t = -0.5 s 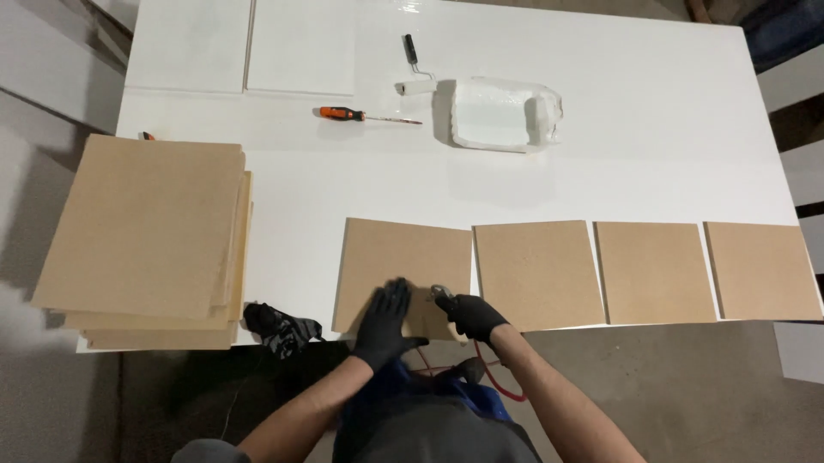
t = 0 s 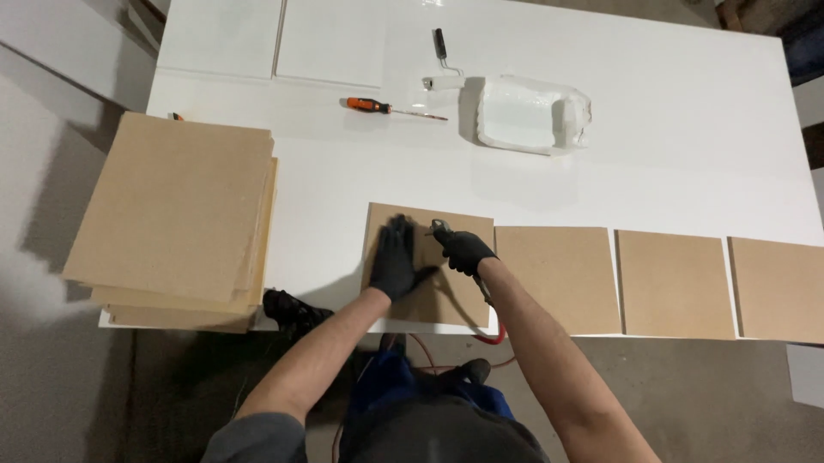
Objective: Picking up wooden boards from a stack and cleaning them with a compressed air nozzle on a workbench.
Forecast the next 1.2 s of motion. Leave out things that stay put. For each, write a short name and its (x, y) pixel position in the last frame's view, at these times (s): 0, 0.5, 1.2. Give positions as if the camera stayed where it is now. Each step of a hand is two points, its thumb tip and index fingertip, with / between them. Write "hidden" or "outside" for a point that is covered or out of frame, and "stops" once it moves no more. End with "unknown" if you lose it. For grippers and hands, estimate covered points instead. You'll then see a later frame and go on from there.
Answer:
compressed air nozzle with red hose: (442, 231) (427, 216) (441, 292)
left hand: (436, 267)/(413, 223) (422, 247)/(396, 208) (416, 327)/(388, 288)
right hand: (442, 241)/(447, 252) (428, 236)/(428, 238) (443, 303)/(445, 312)

